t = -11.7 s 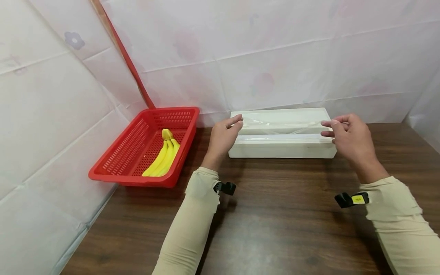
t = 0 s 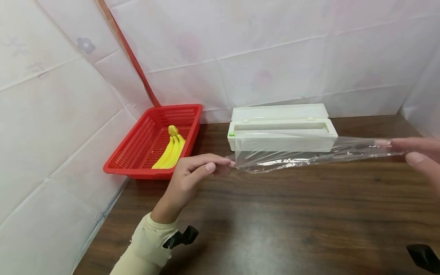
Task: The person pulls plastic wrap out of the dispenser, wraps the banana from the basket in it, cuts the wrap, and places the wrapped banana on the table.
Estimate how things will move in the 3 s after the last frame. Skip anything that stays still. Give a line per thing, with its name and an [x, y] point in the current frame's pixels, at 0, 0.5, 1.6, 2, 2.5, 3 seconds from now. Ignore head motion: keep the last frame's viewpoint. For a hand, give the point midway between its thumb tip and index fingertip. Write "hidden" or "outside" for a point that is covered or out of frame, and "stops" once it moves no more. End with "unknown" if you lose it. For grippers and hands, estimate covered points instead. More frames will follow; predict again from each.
clear plastic wrap: hidden [299, 179] [291, 191] [290, 188] stops

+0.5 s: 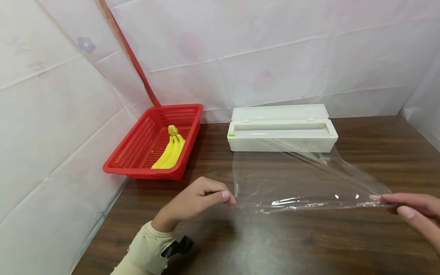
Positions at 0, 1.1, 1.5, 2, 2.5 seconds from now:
clear plastic wrap: [299, 180] [290, 191] [289, 188] stops
left hand: [226, 201] [228, 219] [230, 188] [228, 148] [234, 143]

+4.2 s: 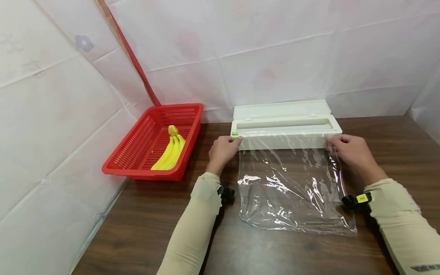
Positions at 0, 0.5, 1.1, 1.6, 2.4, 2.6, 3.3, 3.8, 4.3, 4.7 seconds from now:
left hand: [234, 143] [235, 137] [235, 137] [234, 139] [239, 151] [239, 158] [234, 180] [233, 202] [228, 213] [227, 201]
right hand: [323, 141] [324, 139] [327, 140] [329, 141] [324, 147] [324, 155] [330, 185] [344, 213] [352, 225] [352, 219]

